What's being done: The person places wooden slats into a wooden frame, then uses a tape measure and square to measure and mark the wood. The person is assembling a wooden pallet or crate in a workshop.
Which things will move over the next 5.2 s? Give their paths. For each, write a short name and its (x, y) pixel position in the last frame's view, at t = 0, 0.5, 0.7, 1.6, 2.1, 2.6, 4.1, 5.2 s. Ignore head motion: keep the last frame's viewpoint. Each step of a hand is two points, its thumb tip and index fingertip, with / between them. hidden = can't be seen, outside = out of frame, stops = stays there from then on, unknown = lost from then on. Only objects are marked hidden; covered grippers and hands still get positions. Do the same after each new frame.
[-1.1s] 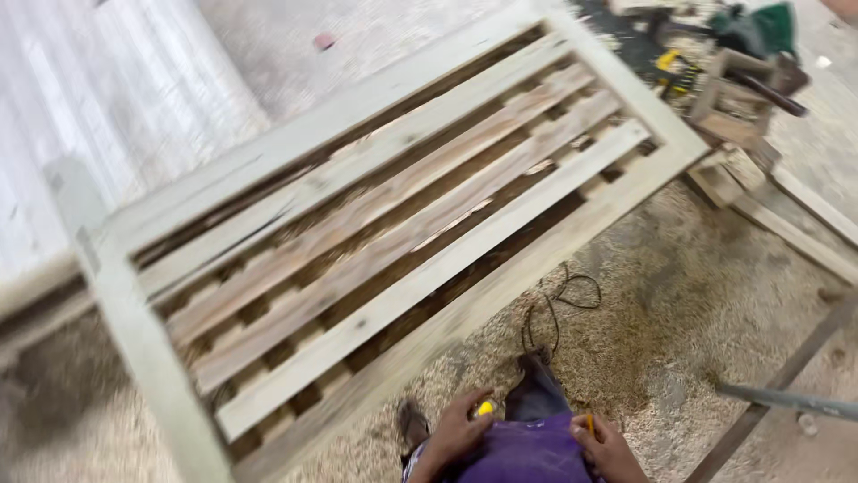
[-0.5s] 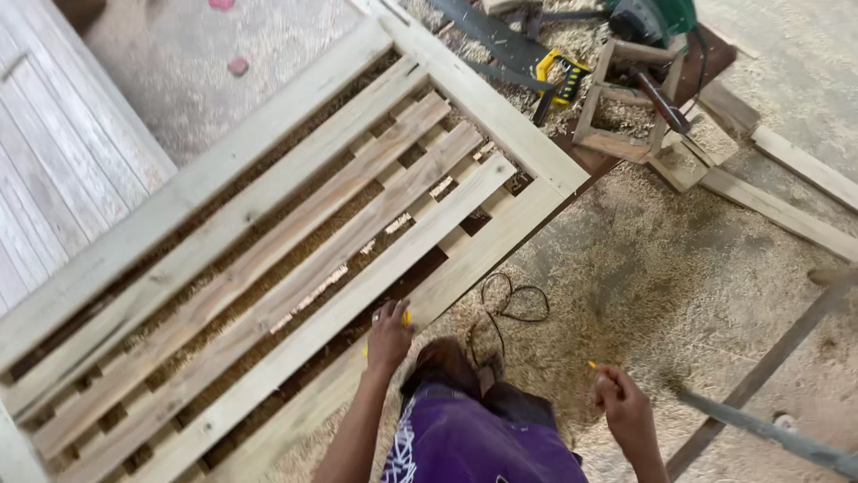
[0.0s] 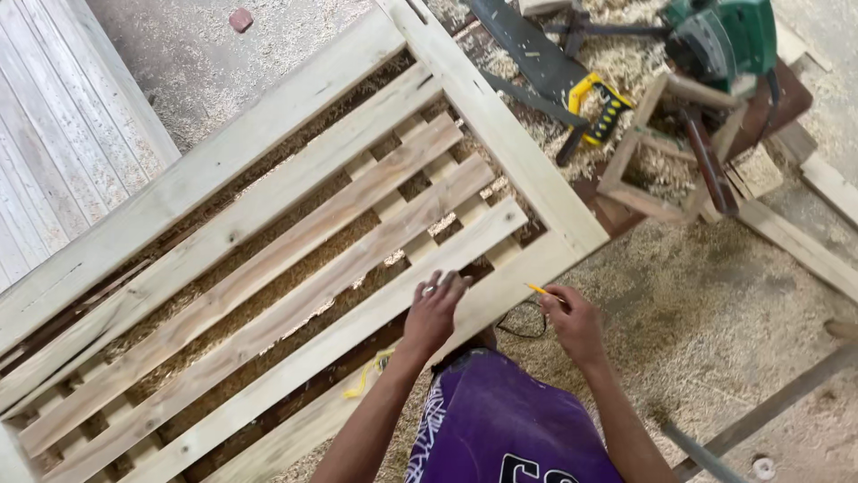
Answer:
yellow tape measure: (383, 361) (383, 361) (383, 361) (383, 361) (383, 361) (383, 361) (542, 347) (529, 361)
yellow-orange pencil: (544, 293) (502, 221) (527, 183) (483, 169) (455, 145) (480, 129) (531, 186) (564, 211)
left hand: (446, 307)/(461, 276) (471, 250)/(480, 226) (470, 248)/(479, 222) (454, 214)/(454, 188) (441, 195)/(435, 165) (447, 196)/(438, 164) (529, 327)/(528, 326) (523, 345)/(524, 344)
right hand: (546, 295)/(547, 290) (503, 222)/(503, 220) (521, 194)/(522, 192) (490, 170)/(492, 177) (461, 151)/(460, 147) (485, 137)/(488, 142) (518, 200)/(522, 195) (565, 215)/(556, 214)

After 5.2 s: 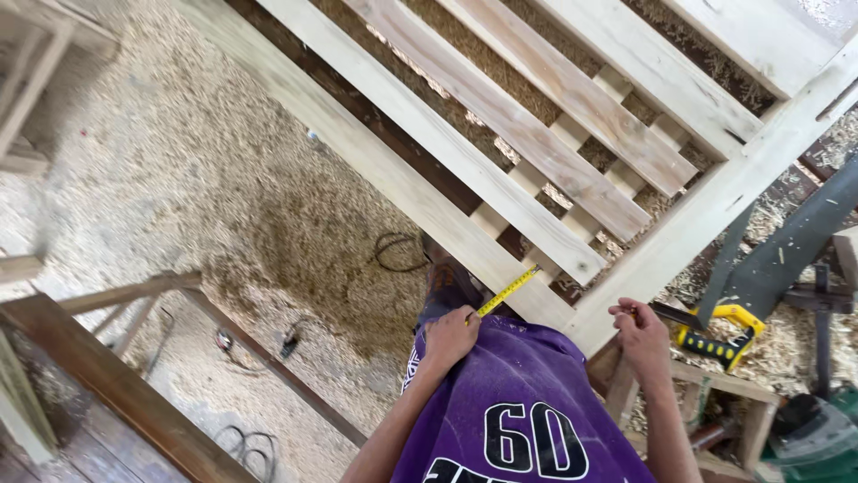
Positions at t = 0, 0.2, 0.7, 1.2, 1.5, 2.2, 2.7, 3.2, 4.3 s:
yellow tape measure: (465, 322) (410, 293) (332, 166) (335, 156) (324, 111) hidden hidden hidden hidden
yellow-orange pencil: (627, 311) (581, 293) (555, 301) (529, 309) (514, 313) hidden hidden (601, 295) (601, 295)
claw hammer with red-brown handle: (711, 436) (711, 436) (711, 436) (711, 436) (711, 436) (711, 436) (590, 331) (496, 450) (467, 414)
left hand: (475, 310)/(472, 310) (414, 282)/(395, 261) (366, 174)/(361, 157) (339, 179)/(362, 152) (391, 155)/(411, 130) (616, 308)/(624, 307) (622, 303)/(629, 303) (602, 303)/(601, 313) (620, 310)/(622, 299)
right hand: (621, 312)/(616, 303) (584, 297)/(578, 283) (468, 273)/(472, 274) (475, 292)/(486, 287) (512, 313)/(528, 314) (560, 299)/(567, 300) (579, 358)/(577, 359) (493, 428)/(487, 427) (443, 389)/(436, 388)

